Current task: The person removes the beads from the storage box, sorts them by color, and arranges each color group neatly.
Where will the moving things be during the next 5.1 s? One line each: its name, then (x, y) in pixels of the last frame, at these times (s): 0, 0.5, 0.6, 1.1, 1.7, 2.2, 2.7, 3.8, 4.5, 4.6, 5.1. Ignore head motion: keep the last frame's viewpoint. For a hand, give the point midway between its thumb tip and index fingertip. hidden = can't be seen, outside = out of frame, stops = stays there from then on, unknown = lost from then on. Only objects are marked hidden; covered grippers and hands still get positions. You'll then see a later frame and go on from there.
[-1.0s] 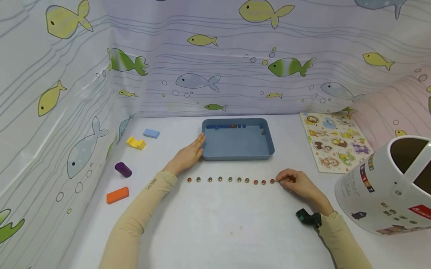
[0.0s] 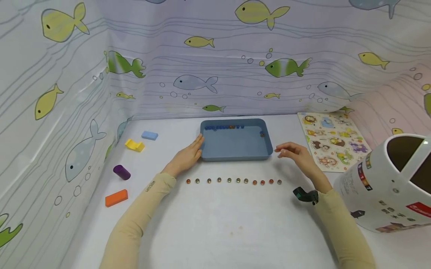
amber glass bead: hidden hidden hidden hidden hidden (241, 128) (244, 127) (278, 139) (286, 179) stops
right hand: (275, 150) (247, 126) (247, 124) (251, 118) (239, 127) (237, 129) (241, 122) (276, 138) (285, 180) stops

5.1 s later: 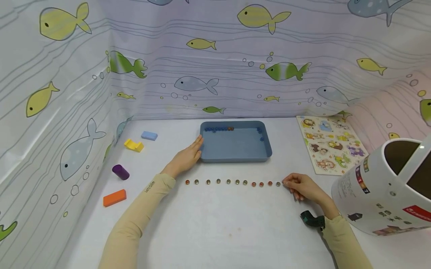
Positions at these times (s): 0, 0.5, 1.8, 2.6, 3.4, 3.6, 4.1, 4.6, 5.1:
brownish amber glass bead: (232, 129) (232, 129) (232, 129) (230, 127) (231, 129) (235, 126) (243, 125) (257, 128) (278, 142)
right hand: (281, 184) (284, 178) (243, 121) (228, 127) (229, 129) (232, 126) (242, 124) (256, 129) (278, 144)

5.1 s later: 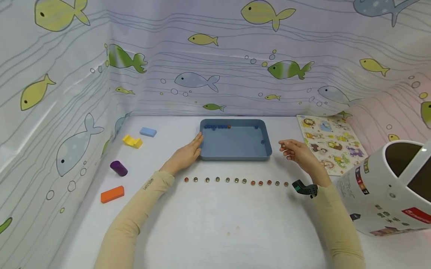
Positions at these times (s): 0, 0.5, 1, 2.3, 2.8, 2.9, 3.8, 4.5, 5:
brownish amber glass bead: (279, 142) (295, 171) (293, 182) hidden hidden hidden hidden (295, 184) (295, 184)
right hand: (279, 143) (292, 171) (290, 183) (263, 146) (236, 153) (239, 154) (248, 119) (230, 121) (225, 126)

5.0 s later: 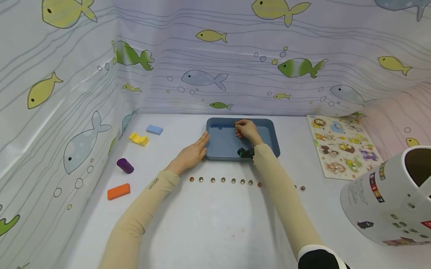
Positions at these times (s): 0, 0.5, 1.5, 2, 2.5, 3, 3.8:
orange glass bead: (236, 126) (236, 129) (255, 127) (280, 140) (303, 167) (311, 185) (311, 186)
right hand: (232, 125) (231, 130) (252, 127) (278, 141) (301, 168) (308, 184) (308, 184)

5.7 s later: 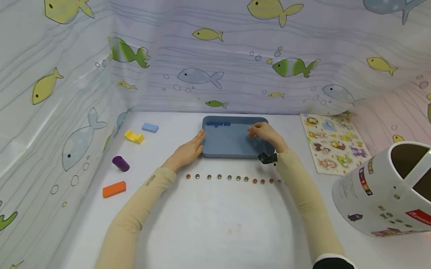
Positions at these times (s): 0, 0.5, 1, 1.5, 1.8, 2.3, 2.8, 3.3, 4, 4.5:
blue glass bead: hidden hidden hidden (236, 124) (236, 127) (225, 125) (188, 177) (185, 192) stops
right hand: (245, 128) (249, 115) (239, 119) (233, 126) (234, 127) (221, 127) (185, 178) (179, 195) (196, 162) (236, 119)

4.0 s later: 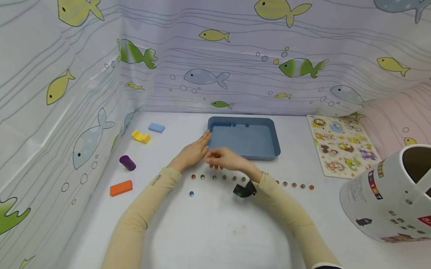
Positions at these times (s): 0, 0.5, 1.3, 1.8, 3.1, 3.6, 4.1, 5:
blue glass bead: hidden hidden hidden hidden (236, 123) (238, 125) (237, 126) (202, 174)
right hand: (201, 162) (242, 120) (255, 122) (254, 130) (233, 123) (234, 126) (234, 124) (199, 175)

